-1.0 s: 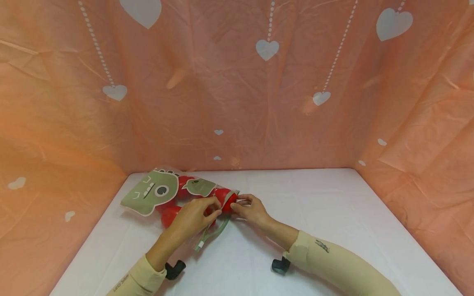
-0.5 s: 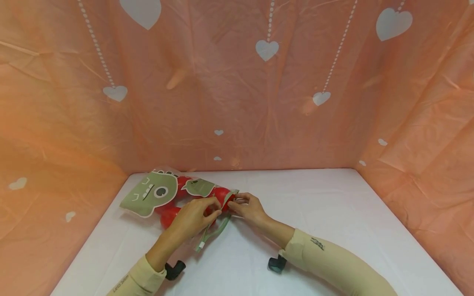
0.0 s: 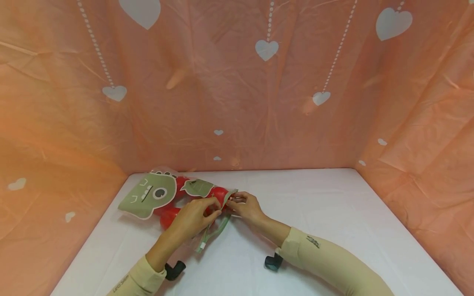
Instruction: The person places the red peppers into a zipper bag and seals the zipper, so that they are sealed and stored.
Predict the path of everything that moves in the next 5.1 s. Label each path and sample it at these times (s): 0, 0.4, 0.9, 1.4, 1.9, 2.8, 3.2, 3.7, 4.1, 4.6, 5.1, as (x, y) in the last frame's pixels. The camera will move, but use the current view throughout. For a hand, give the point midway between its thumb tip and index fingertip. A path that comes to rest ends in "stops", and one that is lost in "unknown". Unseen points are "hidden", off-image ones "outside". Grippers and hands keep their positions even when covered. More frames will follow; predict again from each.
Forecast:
left hand: (217, 214) (218, 214) (216, 217) (209, 225) (200, 236) (196, 251) (196, 253) (195, 253) stops
right hand: (226, 201) (225, 201) (225, 204) (228, 213) (223, 227) (209, 249) (203, 252) (201, 251) (201, 248) (200, 246) (206, 236)

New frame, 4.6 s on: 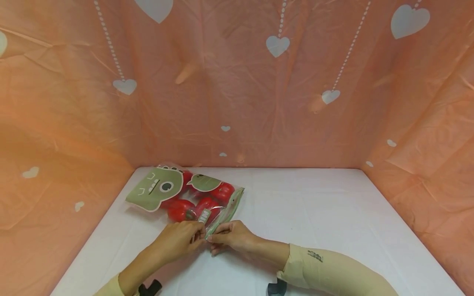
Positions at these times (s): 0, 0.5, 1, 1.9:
right hand: (205, 240) (211, 231) (218, 223) (231, 206)

